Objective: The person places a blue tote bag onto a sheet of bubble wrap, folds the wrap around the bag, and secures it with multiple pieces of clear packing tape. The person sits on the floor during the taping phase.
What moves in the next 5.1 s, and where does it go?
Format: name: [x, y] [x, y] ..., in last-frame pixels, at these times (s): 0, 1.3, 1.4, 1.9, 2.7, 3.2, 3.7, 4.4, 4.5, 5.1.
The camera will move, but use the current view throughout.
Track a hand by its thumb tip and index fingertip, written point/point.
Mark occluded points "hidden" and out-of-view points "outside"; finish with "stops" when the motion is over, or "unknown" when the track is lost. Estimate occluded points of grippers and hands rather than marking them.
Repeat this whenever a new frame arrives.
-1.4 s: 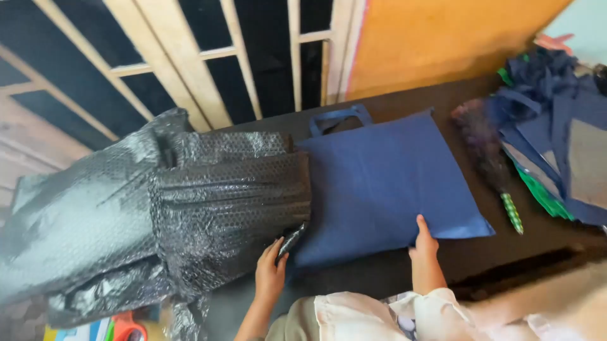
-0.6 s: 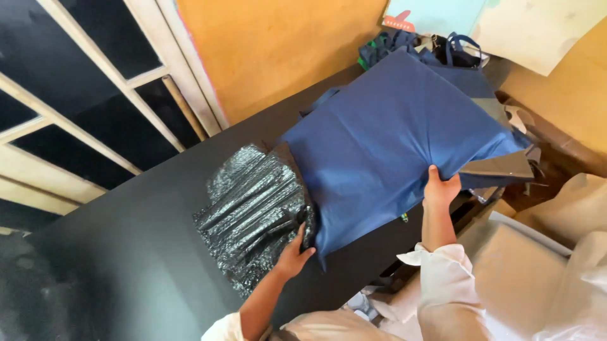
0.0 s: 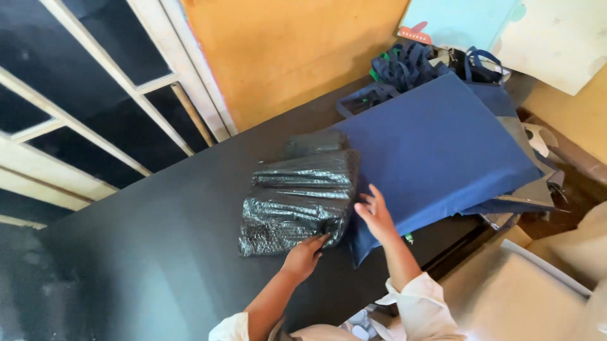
black bubble wrap sheet: [299, 197] [155, 247] [174, 231] [165, 287] [185, 264] [187, 266] [196, 279] [185, 292] [194, 286] [168, 309]
left hand: [321, 254]/[329, 234] [151, 317]/[152, 309] [150, 325]/[147, 310] outside/[148, 339] [219, 329]/[207, 320] outside/[220, 329] outside outside outside outside
right hand: [357, 204]/[372, 186] [250, 259]/[250, 251] [261, 260]/[253, 246] [218, 322]/[220, 281] [220, 333]/[230, 299] [217, 332]/[226, 314] [277, 261]/[277, 262] [269, 288]/[291, 255] [255, 299]/[282, 259] [298, 273]/[311, 256]

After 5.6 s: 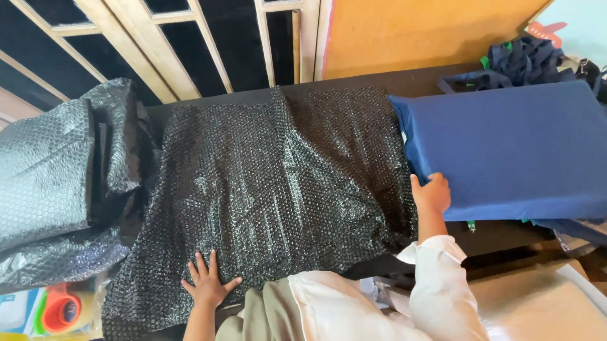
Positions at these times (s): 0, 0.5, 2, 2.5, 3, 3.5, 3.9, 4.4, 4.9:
filled blue tote bag: [507, 153] [518, 147] [394, 187] [397, 181] [275, 202] [266, 213] [266, 209] [277, 203] [297, 200]
black bubble wrap sheet: [270, 194] [270, 194] [270, 194] [270, 194] [270, 194] [270, 194] [270, 194] [422, 155] [491, 164]
left hand: [243, 277]/[211, 251] [241, 277]/[210, 251] [293, 215]/[277, 204] [309, 213]/[298, 203] [200, 246]/[179, 237] [185, 252]/[175, 243] [190, 249]/[151, 245] [277, 225]/[275, 228] [273, 221]/[274, 224]
right hand: [414, 175]/[430, 178] [453, 148]/[458, 160] [481, 189]/[501, 187] [514, 180]/[507, 188] [390, 190]/[387, 196] [374, 201]/[375, 204] [400, 195]/[408, 193] [429, 192]/[431, 189] [595, 172]/[606, 164]

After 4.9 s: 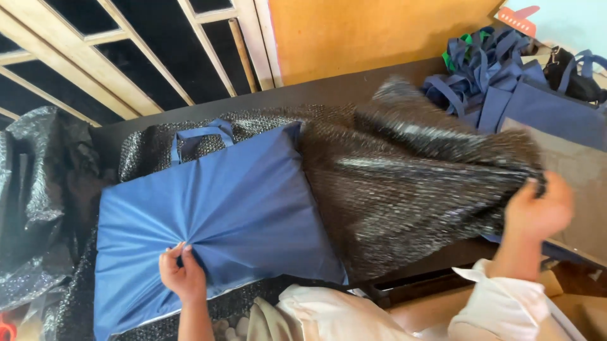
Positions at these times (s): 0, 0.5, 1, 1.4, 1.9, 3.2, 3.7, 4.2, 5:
filled blue tote bag: [211, 223] [225, 225] [225, 222] [254, 210] [274, 196] stops
black bubble wrap sheet: [389, 185] [383, 169] [383, 169] [383, 169] [339, 182] [353, 173] [307, 157] [164, 221] [317, 164]
left hand: [183, 246]/[184, 249] [191, 254]/[182, 248] [142, 267]/[125, 274] [163, 254]/[147, 247] [127, 248]/[134, 252] [206, 216]/[195, 203] [158, 288]/[129, 276] [161, 291]/[137, 281] [169, 285]/[134, 271]
right hand: [533, 183]/[543, 173] [482, 180]/[507, 172] [303, 221]/[316, 200] [318, 214]/[344, 194] [250, 241]/[249, 215] [253, 236]/[254, 210] [125, 207]/[102, 182] [181, 132]/[196, 133] [213, 297]/[170, 255]

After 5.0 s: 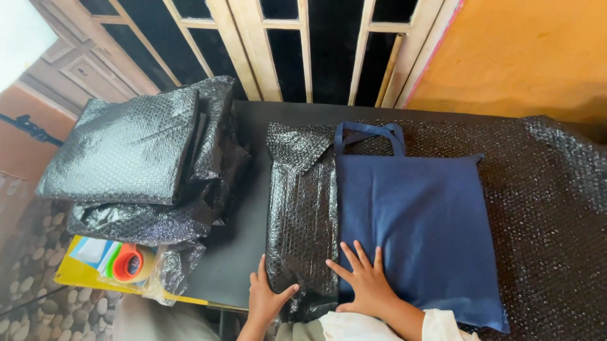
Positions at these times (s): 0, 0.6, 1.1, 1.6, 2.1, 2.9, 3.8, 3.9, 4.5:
black bubble wrap sheet: [522, 223] [522, 223] [522, 223] [537, 218] [540, 206] [538, 218] [538, 231] stops
left hand: [298, 283]/[261, 255] [294, 284]/[263, 255] [267, 244]/[266, 244] [274, 132]/[277, 139] [266, 100]/[280, 101] [301, 88]/[302, 85] [288, 267]/[267, 243] [289, 267]/[268, 242] [299, 284]/[274, 250]
right hand: [336, 312]/[325, 261] [364, 271]/[337, 235] [305, 263]/[315, 228] [312, 262]/[320, 229] [316, 255]/[322, 228] [317, 257]/[321, 230] [328, 264]/[326, 234] [330, 269]/[322, 241] [349, 306]/[336, 277]

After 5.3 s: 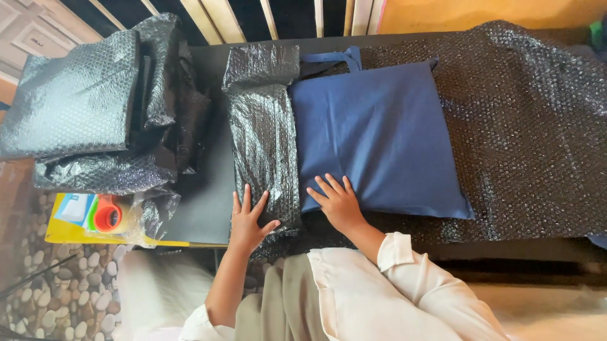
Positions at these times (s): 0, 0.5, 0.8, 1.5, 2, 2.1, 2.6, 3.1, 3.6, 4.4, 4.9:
black bubble wrap sheet: [493, 137] [487, 137] [486, 139] [508, 143] [508, 143] [508, 143] [496, 140] [385, 162] [355, 149] [340, 162] [340, 163]
left hand: [278, 222]/[267, 193] [270, 212]/[271, 196] [272, 214]/[271, 198] [294, 207]/[288, 176] [305, 205]/[292, 165] [306, 205]/[293, 164] [304, 206]/[290, 164] [303, 181]/[292, 168] [323, 156]/[312, 153] [310, 173]/[304, 167] [312, 183]/[306, 177]
right hand: [322, 203]/[308, 189] [294, 234]/[301, 219] [298, 250]/[304, 246] [333, 218]/[330, 210] [499, 190]/[533, 190] [549, 202]/[594, 226] [576, 211]/[580, 203] [367, 231]/[376, 232] [355, 246]/[351, 234] [452, 229]/[460, 228] [461, 152]/[462, 147]

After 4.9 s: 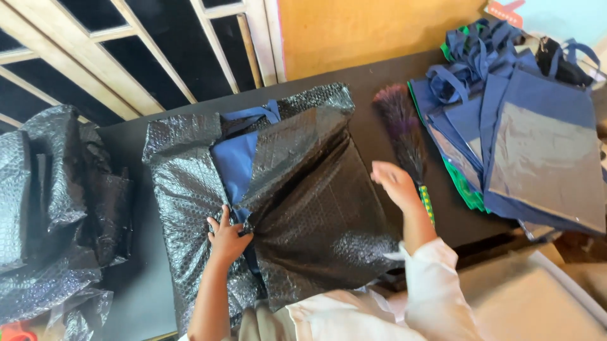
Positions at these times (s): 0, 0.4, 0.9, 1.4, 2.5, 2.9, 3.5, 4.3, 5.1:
black bubble wrap sheet: [280, 204] [282, 204] [266, 193] [275, 194] [280, 195] [277, 196] [279, 195] [277, 198] [274, 198]
left hand: [252, 236]/[245, 231] [251, 234]/[250, 237] [245, 222]/[227, 205] [227, 205]/[222, 193] [236, 187]/[229, 179] [227, 185]/[222, 186] [221, 189]/[217, 172] [232, 233]/[226, 209] [232, 233]/[215, 211]
right hand: [374, 170]/[374, 165] [331, 88]/[340, 100] [270, 109]/[270, 99] [252, 218]/[246, 207] [238, 230]/[230, 218] [234, 231]/[228, 208] [230, 240]/[228, 214] [230, 216]/[228, 213] [242, 230]/[229, 214]

